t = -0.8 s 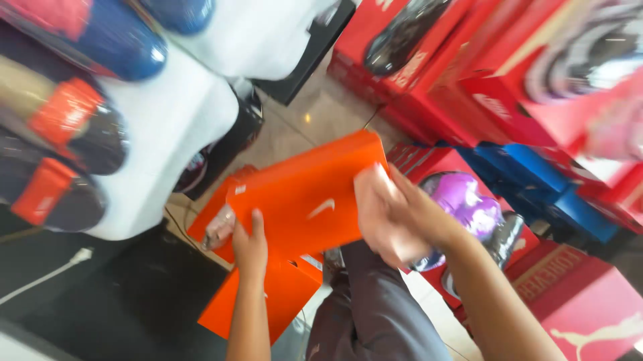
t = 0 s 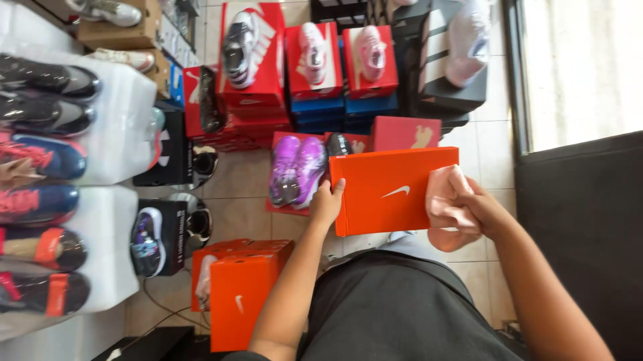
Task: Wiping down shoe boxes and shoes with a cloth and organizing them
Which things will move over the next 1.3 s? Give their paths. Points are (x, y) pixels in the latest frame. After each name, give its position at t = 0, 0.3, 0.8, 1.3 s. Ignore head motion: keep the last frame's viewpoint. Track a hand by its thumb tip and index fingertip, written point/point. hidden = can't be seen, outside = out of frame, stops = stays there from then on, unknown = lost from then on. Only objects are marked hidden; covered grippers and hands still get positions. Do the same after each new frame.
orange Nike shoe box: (394, 192) (405, 166) (416, 165) (417, 158)
pale pink cloth: (449, 207) (464, 168) (395, 178) (371, 148)
left hand: (342, 181)/(334, 193) (359, 164)/(347, 171) (365, 162)/(351, 157) (365, 159)/(353, 154)
right hand: (452, 203)/(451, 172) (472, 168)/(472, 149) (391, 191)/(378, 172) (373, 164)/(364, 142)

